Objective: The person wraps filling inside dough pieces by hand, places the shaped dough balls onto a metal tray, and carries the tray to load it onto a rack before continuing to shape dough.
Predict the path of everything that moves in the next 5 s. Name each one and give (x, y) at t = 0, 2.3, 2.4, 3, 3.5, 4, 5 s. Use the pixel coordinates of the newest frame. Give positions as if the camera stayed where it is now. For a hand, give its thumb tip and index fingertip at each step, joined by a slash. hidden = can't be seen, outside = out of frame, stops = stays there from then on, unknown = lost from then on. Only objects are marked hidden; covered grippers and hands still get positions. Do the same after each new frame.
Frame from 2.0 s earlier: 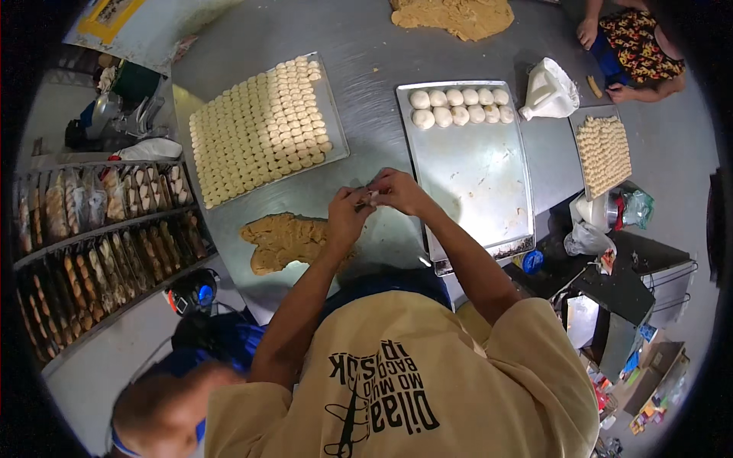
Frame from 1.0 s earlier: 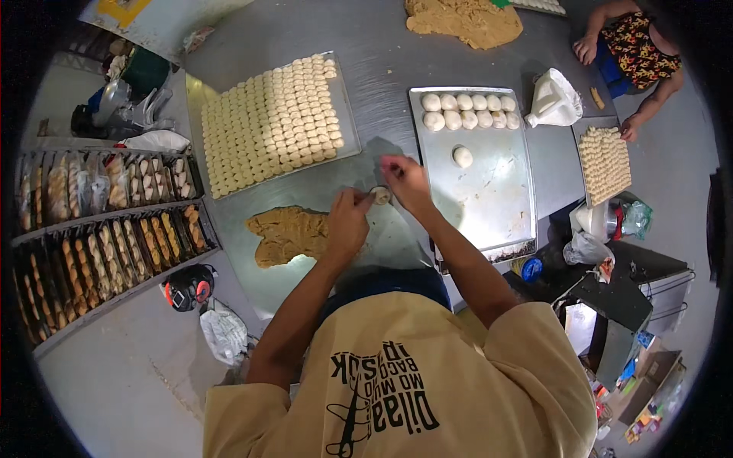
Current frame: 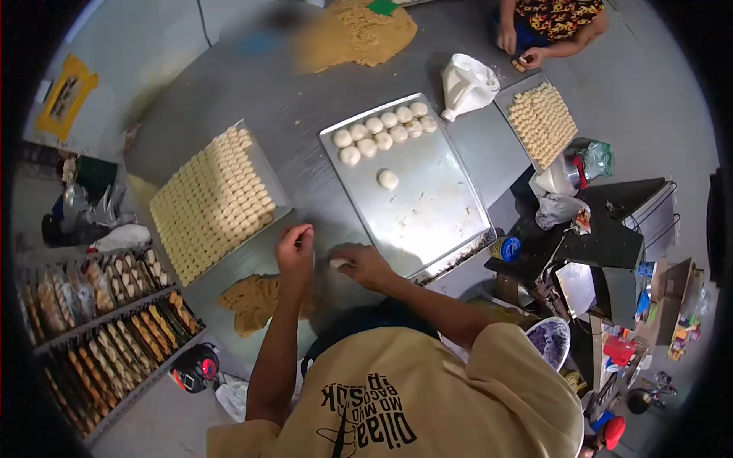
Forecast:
white dough ball: (338, 262) (357, 174) stops
white dough ball: (388, 180) (378, 161) (378, 161) (373, 168) stops
white dough ball: hidden hidden hidden hidden (236, 133) (269, 264) (294, 315)
left hand: (309, 231)/(309, 227) (360, 178)/(351, 168) (360, 178)/(351, 169) (313, 276)/(308, 272) (237, 315)/(235, 316) (262, 264)/(271, 261) (288, 319)/(291, 311)
right hand: (340, 269)/(333, 254) (390, 163)/(392, 151) (388, 163)/(391, 151) (305, 199)/(305, 195) (240, 139)/(235, 132) (275, 266)/(262, 253) (297, 316)/(296, 307)

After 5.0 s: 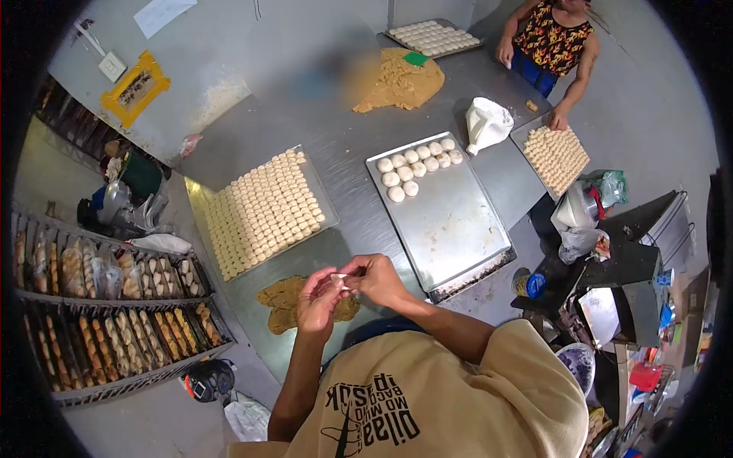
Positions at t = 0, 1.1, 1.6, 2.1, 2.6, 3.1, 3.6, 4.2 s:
white dough ball: (340, 278) (307, 309) (322, 302) (326, 296) (316, 294) (308, 294) (331, 278) (349, 272)
left hand: (336, 279)/(339, 272) (306, 307)/(307, 305) (322, 301)/(323, 299) (328, 294)/(329, 293) (317, 291)/(318, 290) (308, 291)/(310, 291) (333, 280)/(332, 275) (351, 269)/(351, 266)
right hand: (342, 281)/(342, 275) (357, 307)/(345, 287) (342, 313)/(336, 298) (361, 276)/(358, 270) (342, 310)/(335, 295) (347, 304)/(348, 299) (362, 257)/(369, 262) (361, 247)/(370, 261)

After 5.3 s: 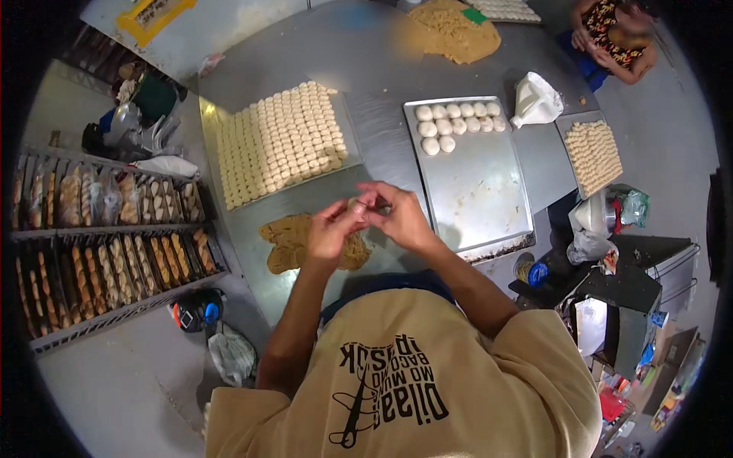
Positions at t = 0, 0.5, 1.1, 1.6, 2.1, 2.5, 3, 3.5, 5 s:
white dough ball: (356, 207) (331, 201) (362, 213) (363, 216) (373, 211) (376, 209) (380, 216) (379, 205) (374, 193)
left hand: (358, 205)/(367, 203) (322, 203)/(330, 195) (361, 223)/(363, 202) (359, 219)/(362, 215) (370, 215)/(372, 205) (364, 208)/(370, 197) (373, 219)/(377, 203) (377, 214)/(379, 202) (370, 195)/(370, 189)
right hand: (365, 213)/(364, 188) (359, 230)/(355, 226) (372, 211)/(367, 199) (366, 228)/(364, 209) (374, 214)/(372, 202) (385, 213)/(377, 201) (381, 213)/(374, 195) (380, 213)/(380, 202) (373, 195)/(374, 189)

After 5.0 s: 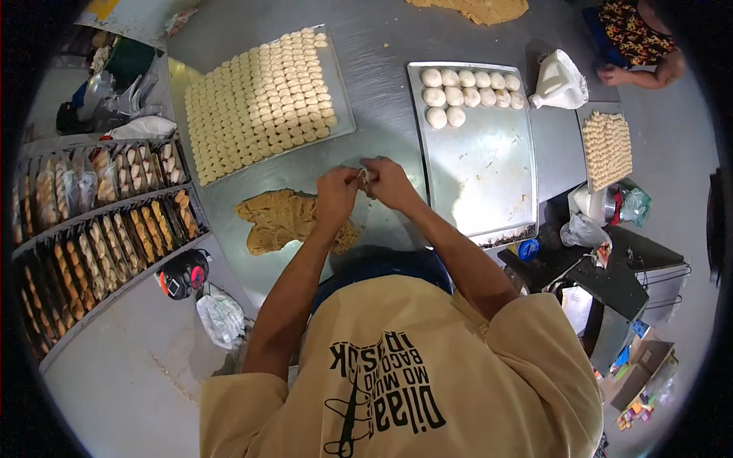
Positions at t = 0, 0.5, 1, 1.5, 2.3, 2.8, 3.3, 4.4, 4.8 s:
white dough ball: (363, 177) (360, 179) (364, 180) (363, 189) (393, 180) (487, 107) (484, 109) (470, 120) (470, 120)
left hand: (358, 178)/(358, 170) (361, 189)/(360, 174) (361, 181)/(360, 173) (340, 202)/(347, 185) (353, 191)/(355, 185) (435, 158)/(435, 153) (441, 178)/(440, 175) outside (166, 431)/(130, 382)
right hand: (362, 178)/(363, 170) (367, 181)/(361, 168) (369, 188)/(360, 155) (358, 157)/(363, 124) (394, 191)/(393, 176) (502, 119)/(504, 112) (486, 111)/(489, 108) (364, 103)/(359, 94) (328, 129)/(322, 120)

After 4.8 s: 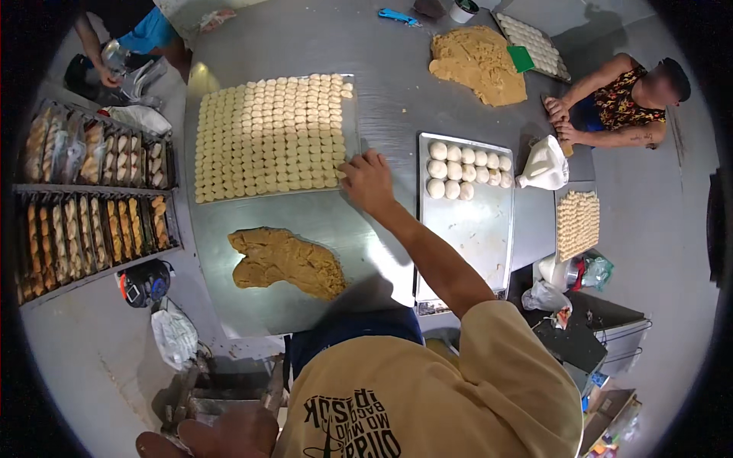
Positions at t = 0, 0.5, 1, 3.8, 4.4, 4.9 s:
white dough piece: (341, 174) (346, 181) (348, 280) (368, 282) (389, 258) (379, 267)
left hand: outside/(224, 452) (241, 444)/(230, 400) (339, 286)/(352, 277) (364, 286)/(369, 272) (390, 272)/(392, 254) (377, 274)/(381, 262)
right hand: (347, 181)/(343, 171) (345, 187)/(346, 180) (359, 294)/(360, 269) (379, 300)/(380, 282) (398, 271)/(393, 249) (386, 281)/(383, 252)

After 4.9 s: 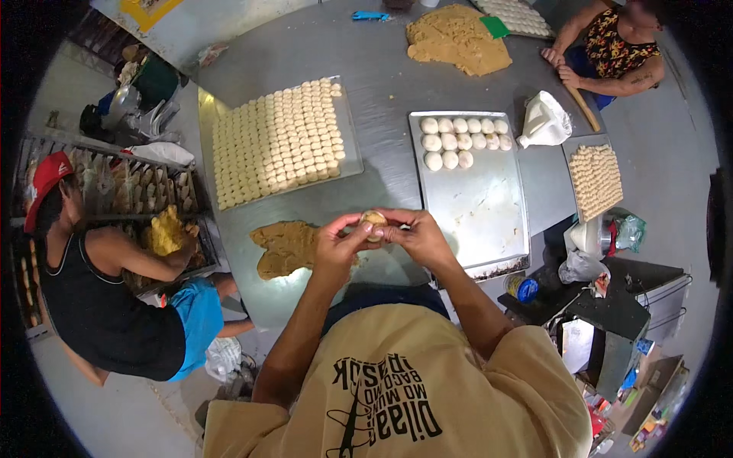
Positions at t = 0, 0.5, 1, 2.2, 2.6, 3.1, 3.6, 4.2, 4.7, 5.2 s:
white dough piece: (372, 222) (308, 234) (340, 238) (366, 224) (370, 236) (368, 239) (371, 238) (366, 232) (363, 231) (362, 222)
left hand: (366, 223)/(370, 215) (315, 239)/(316, 231) (336, 238)/(344, 229) (360, 231)/(365, 218) (360, 242)/(373, 226) (365, 247)/(368, 226) (362, 241)/(370, 228) (362, 234)/(370, 220) (358, 228)/(364, 220) (358, 215)/(361, 217)
right hand: (375, 230)/(373, 207) (357, 263)/(356, 257) (360, 244)/(360, 238) (369, 233)/(369, 215) (376, 236)/(376, 209) (374, 241)/(370, 227) (372, 241)/(369, 224) (372, 232)/(369, 215) (368, 228)/(369, 217) (362, 222)/(362, 216)

